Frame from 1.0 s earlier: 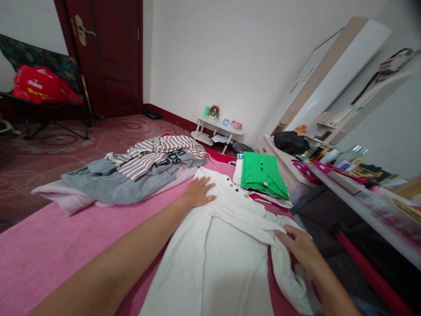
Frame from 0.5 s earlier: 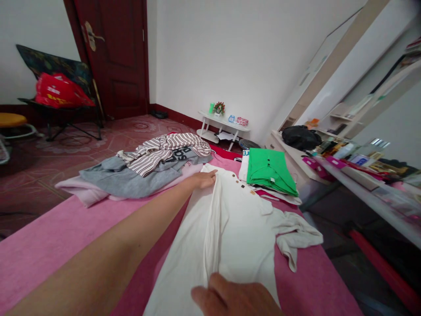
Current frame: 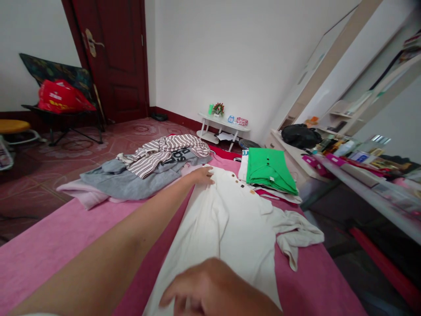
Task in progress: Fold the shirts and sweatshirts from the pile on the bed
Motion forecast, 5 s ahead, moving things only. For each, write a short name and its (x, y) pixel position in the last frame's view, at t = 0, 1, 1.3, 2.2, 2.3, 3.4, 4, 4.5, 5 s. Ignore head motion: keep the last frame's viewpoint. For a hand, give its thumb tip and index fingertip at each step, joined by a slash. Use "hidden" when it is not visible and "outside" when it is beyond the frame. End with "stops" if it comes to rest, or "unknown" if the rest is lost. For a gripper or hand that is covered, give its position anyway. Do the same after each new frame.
white long-sleeved shirt: (227, 233) (229, 223) (233, 222) (229, 238) (228, 242) (220, 242) (211, 224) stops
left hand: (213, 185)/(214, 169) (210, 179)/(211, 173) (208, 179)/(211, 173) (208, 199)/(209, 188) (207, 190)/(207, 181) (219, 174)/(214, 173) (179, 193)/(177, 190) (163, 192)/(165, 194) (132, 178)/(131, 186)
right hand: outside (198, 227)/(195, 213) (200, 225)/(205, 204) unknown

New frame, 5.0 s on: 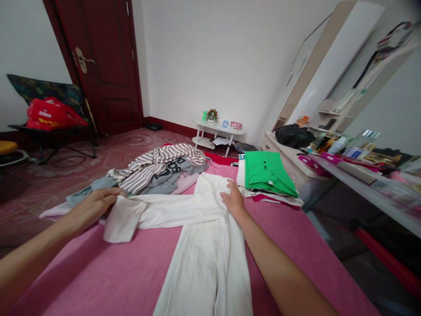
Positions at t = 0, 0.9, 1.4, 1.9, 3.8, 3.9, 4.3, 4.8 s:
white long-sleeved shirt: (209, 237) (204, 243) (207, 248) (212, 237) (212, 234) (210, 247) (209, 243) (212, 240)
left hand: (124, 197)/(123, 206) (117, 211)/(105, 220) (117, 190)/(111, 198) outside (201, 240)/(204, 227) unknown
right hand: (224, 194)/(226, 182) (204, 211)/(210, 195) (210, 201)/(212, 192) (225, 198)/(225, 189) (237, 254)/(234, 227) (240, 275)/(232, 245) (232, 219)/(235, 207) (240, 209)/(244, 200)

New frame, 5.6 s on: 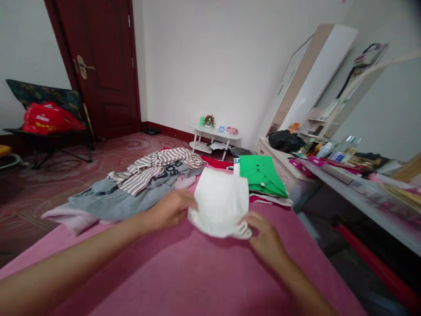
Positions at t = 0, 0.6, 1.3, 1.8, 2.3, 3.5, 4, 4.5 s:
white long-sleeved shirt: (220, 204) (213, 230) (213, 227) (214, 226) (224, 217) (259, 173) stops
left hand: (188, 209)/(193, 214) (223, 198)/(227, 190) (211, 215)/(210, 201) (213, 204)/(210, 210) (203, 192)/(209, 198) (209, 206)/(214, 209) stops
right hand: (251, 230)/(241, 226) (225, 191)/(227, 184) (227, 210)/(234, 201) (223, 209)/(230, 203) (226, 208)/(225, 203) (273, 157)/(280, 156) (250, 167)/(256, 162) (255, 175)/(261, 171)

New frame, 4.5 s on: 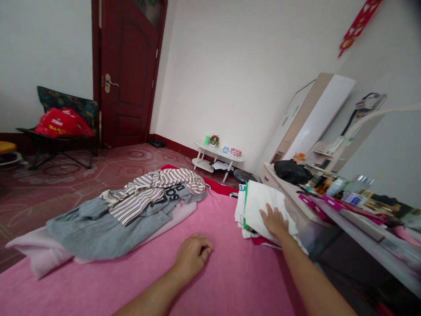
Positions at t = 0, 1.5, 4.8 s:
striped T-shirt: (151, 188) (158, 183) (204, 292)
left hand: (207, 250)/(213, 252) (140, 197)/(133, 191) (223, 238)/(220, 214)
right hand: (263, 210)/(269, 205) (208, 250)/(204, 240) (232, 240)/(230, 231)

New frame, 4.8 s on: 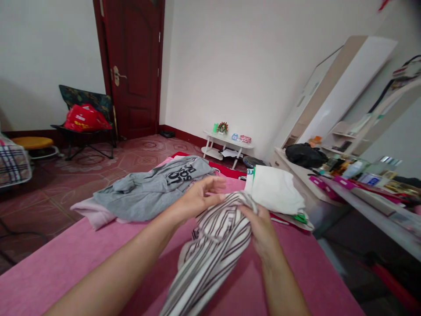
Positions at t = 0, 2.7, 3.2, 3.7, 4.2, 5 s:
striped T-shirt: (216, 241) (218, 225) (218, 225) (218, 225) (218, 215) (223, 204)

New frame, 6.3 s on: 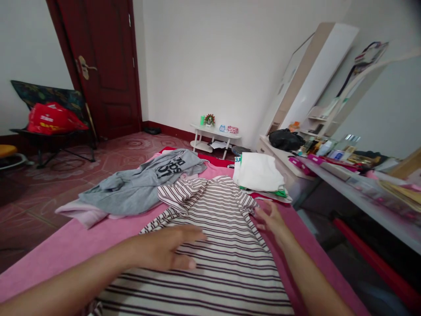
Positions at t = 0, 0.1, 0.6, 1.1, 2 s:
striped T-shirt: (210, 241) (212, 236) (210, 229) (195, 227) (207, 234)
left hand: (193, 266)/(209, 236) (212, 273)/(223, 240) (216, 267)/(226, 239) (163, 165)/(161, 156) (186, 237)/(184, 240)
right hand: (256, 205)/(262, 199) (248, 202)/(254, 197) (251, 200)/(247, 196) (237, 203)/(233, 202) (238, 202)/(235, 200)

